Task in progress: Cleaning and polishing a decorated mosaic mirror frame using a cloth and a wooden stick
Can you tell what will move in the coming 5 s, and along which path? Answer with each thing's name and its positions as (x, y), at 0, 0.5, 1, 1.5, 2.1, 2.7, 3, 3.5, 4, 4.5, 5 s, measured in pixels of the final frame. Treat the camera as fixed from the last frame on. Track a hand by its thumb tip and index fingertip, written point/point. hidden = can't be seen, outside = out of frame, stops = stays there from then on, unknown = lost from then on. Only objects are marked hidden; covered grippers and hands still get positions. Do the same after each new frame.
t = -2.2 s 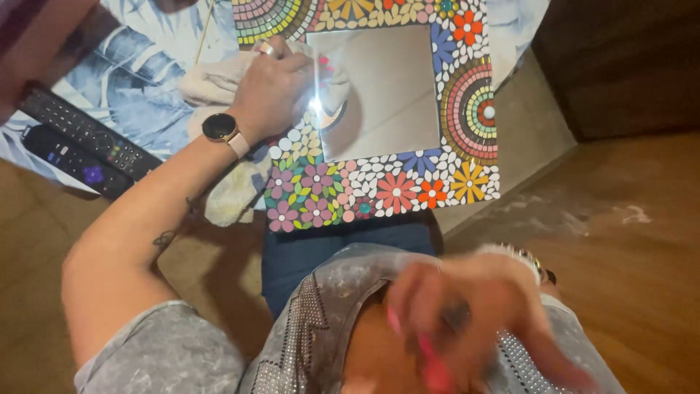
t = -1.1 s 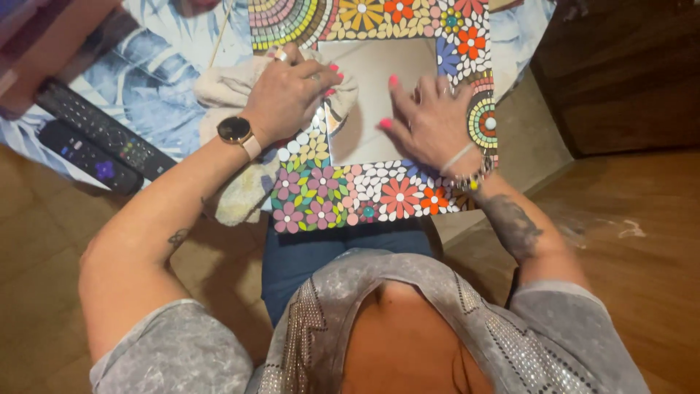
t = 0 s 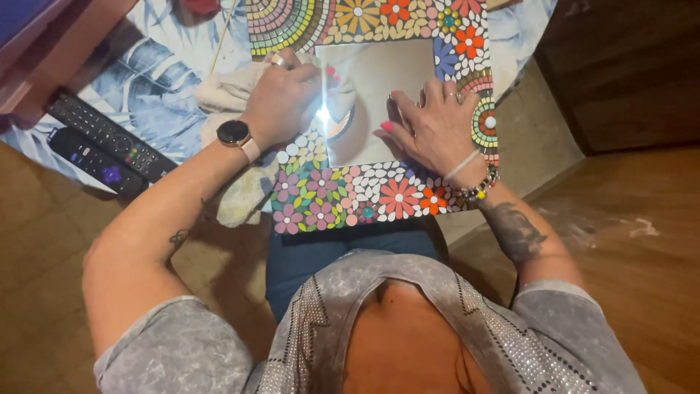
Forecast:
off-white cloth: (246, 123) (247, 123) (246, 120) (246, 119) (247, 122) (250, 120) (246, 113) (277, 114) (336, 100) (335, 107) (261, 154)
left hand: (318, 93)/(330, 87) (326, 90)/(336, 80) (316, 94)/(316, 98) (325, 90)/(321, 96) (322, 91)/(323, 95) (319, 93)/(319, 98) (322, 93)/(322, 107) (329, 109)/(328, 118) (421, 108)/(432, 93) (420, 113)/(421, 113) (334, 144)/(334, 144)
right hand: (379, 129)/(401, 94) (408, 92)/(410, 85) (395, 74)/(411, 74) (399, 90)/(403, 84) (394, 79)/(404, 77) (387, 75)/(399, 77) (476, 68)/(490, 65) (483, 127)/(480, 132) (489, 127)/(481, 139) (485, 128)/(480, 125) (486, 124)/(481, 136)

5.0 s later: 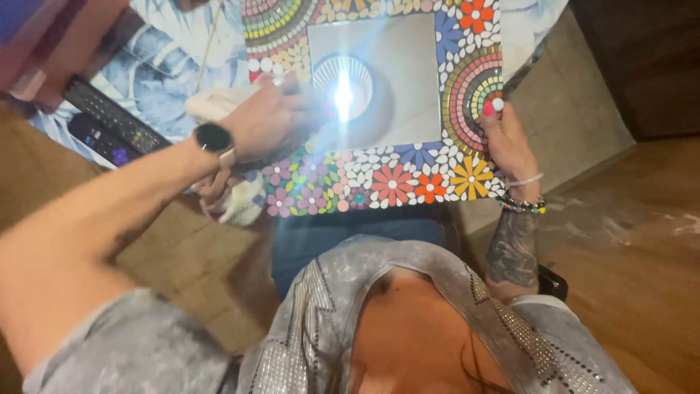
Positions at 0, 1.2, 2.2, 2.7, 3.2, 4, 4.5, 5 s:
off-white cloth: (241, 137) (266, 140) (258, 129) (300, 212) (446, 150) (326, 143) (273, 66) (304, 43)
left hand: (315, 127)/(316, 127) (319, 150)/(323, 155) (390, 78)/(393, 78) (368, 257)/(393, 239) (375, 303)/(392, 285) (310, 228)/(317, 215) (224, 230)/(224, 212) (275, 208)/(293, 193)
right hand: (485, 105)/(484, 118) (498, 101)/(483, 114) (484, 116)/(492, 111) (374, 182)/(437, 154) (445, 154)/(446, 141) (290, 172)/(285, 162) (280, 133)/(275, 115) unknown

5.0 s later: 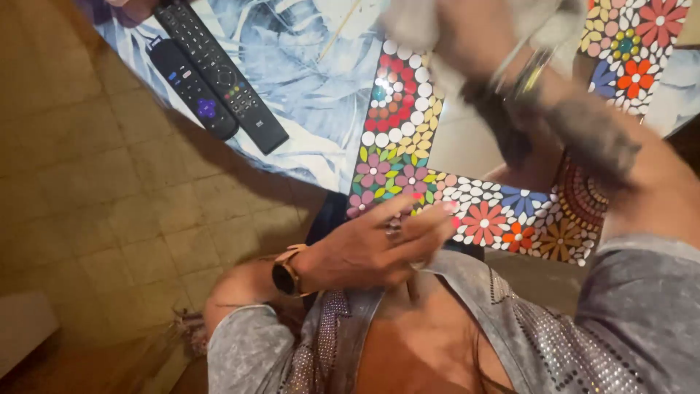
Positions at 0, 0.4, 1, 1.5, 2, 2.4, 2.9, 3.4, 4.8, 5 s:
off-white cloth: (467, 55) (487, 42) (491, 43) (478, 78) (438, 151) (411, 212) (387, 54) (487, 204) (369, 194) (454, 241)
floral mosaic framed mirror: (506, 112) (506, 112) (506, 112) (506, 112) (506, 112) (506, 112) (507, 100) (503, 95) (494, 94) (485, 109)
left hand: (426, 250)/(444, 236) (406, 223)/(435, 221) (401, 226)/(437, 225) (401, 228)/(431, 224) (402, 226)/(435, 224) (441, 236)/(447, 151) (406, 111)/(448, 70) (497, 250)/(543, 233) (377, 242)/(428, 236) (480, 292)/(498, 285)

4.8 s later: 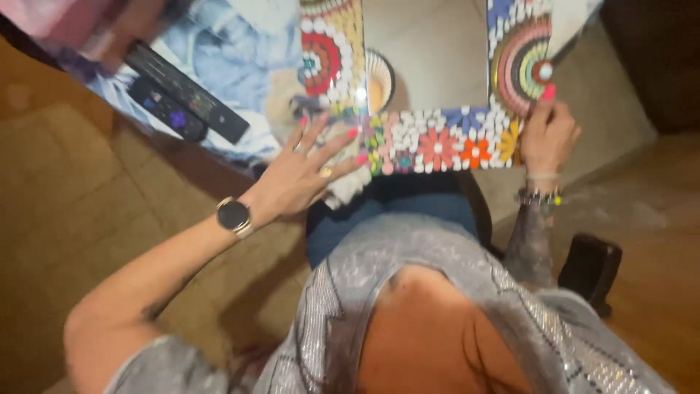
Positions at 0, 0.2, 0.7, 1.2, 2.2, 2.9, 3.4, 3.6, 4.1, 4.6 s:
off-white cloth: (312, 137) (413, 170) (494, 243) (482, 144) (423, 151) (473, 128) (509, 112) (378, 147) (392, 152) (431, 141)
floral mosaic framed mirror: (427, 46) (425, 62) (432, 65) stops
left hand: (337, 183)/(371, 158) (449, 209)/(465, 199) (502, 228)/(510, 225) (368, 209)/(384, 218) (376, 225)/(392, 196) (251, 124)/(270, 113) (337, 75)/(340, 33) (334, 78)/(339, 39) (331, 75)/(339, 41) (333, 72)/(341, 38)
right hand: (549, 96)/(535, 116) (552, 92)/(536, 121) (581, 192)/(548, 145) (481, 147)/(472, 120) (396, 124)/(389, 114) (321, 27)/(330, 41) (498, 88)/(508, 84) (354, 141)/(342, 118) (372, 141)/(366, 126) (409, 141)/(402, 123)

